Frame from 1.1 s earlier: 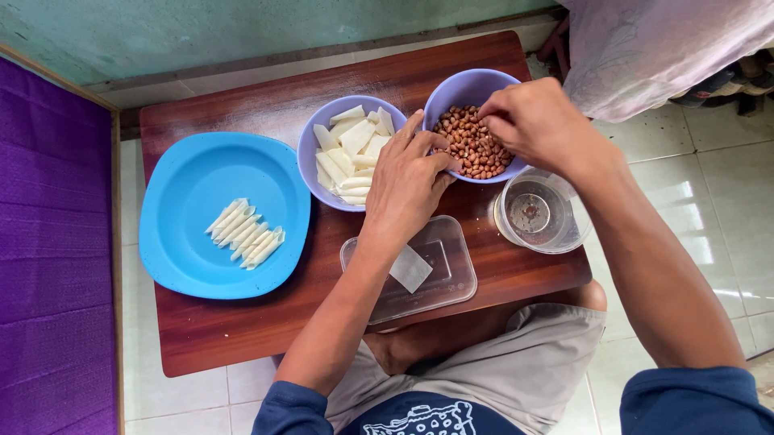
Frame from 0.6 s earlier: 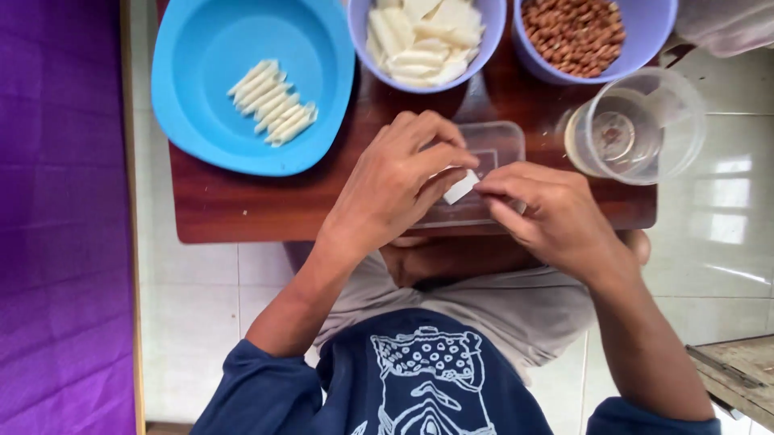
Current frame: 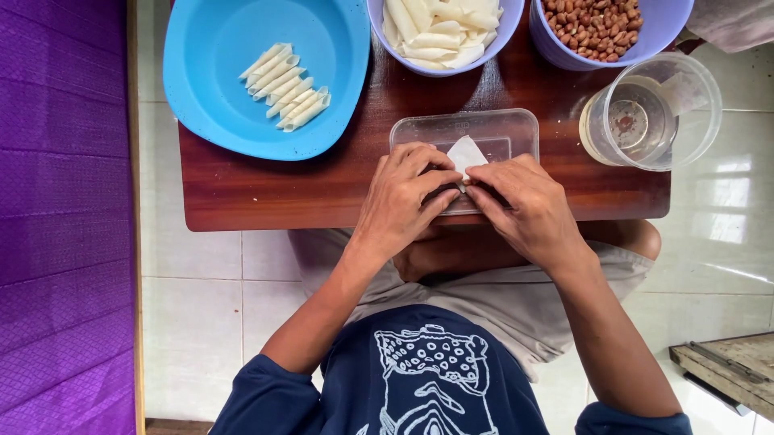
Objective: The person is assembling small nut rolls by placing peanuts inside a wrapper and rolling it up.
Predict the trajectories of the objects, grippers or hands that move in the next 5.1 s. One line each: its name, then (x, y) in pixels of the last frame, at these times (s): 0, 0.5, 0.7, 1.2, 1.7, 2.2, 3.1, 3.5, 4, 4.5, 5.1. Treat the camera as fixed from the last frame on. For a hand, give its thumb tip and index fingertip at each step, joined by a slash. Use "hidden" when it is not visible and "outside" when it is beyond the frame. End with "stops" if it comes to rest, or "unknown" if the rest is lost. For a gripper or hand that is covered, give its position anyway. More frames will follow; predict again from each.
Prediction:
left hand: (454, 191)/(458, 181) (454, 190)/(456, 183) (455, 187)/(456, 183) (458, 188)/(457, 183) (458, 186)/(458, 182) (461, 184)/(459, 180) (455, 181)/(457, 172) (455, 178)/(458, 173) (456, 173)/(459, 166) stops
right hand: (471, 187)/(466, 172) (469, 184)/(467, 181) (467, 192)/(463, 182) (469, 181)/(466, 176) (469, 183)/(466, 178) (468, 181)/(468, 180) (466, 176)/(463, 173) (465, 173)/(463, 170) (465, 166)/(465, 165) stops

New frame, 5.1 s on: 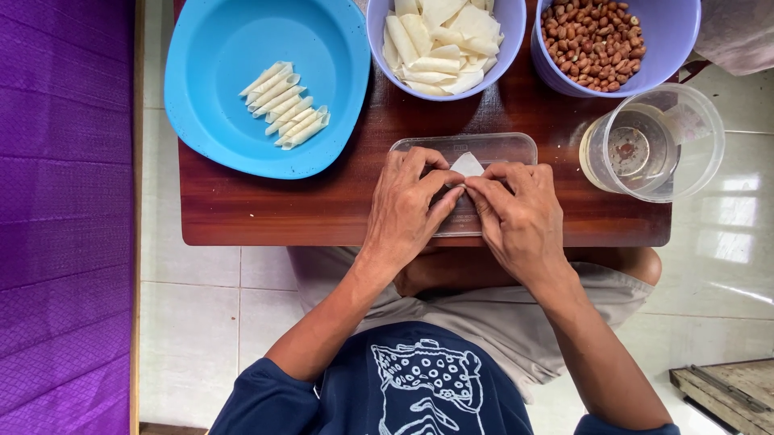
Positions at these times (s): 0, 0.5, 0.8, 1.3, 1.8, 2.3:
left hand: (460, 188)/(460, 185) (459, 188)/(456, 188) (459, 188)/(458, 183) (457, 185)/(455, 183) (456, 183)/(456, 174) (454, 184)/(452, 163)
right hand: (469, 184)/(468, 183) (472, 191)/(466, 187) (467, 185)/(465, 180) (468, 182)/(467, 181) (466, 177)/(465, 170) (472, 184)/(464, 165)

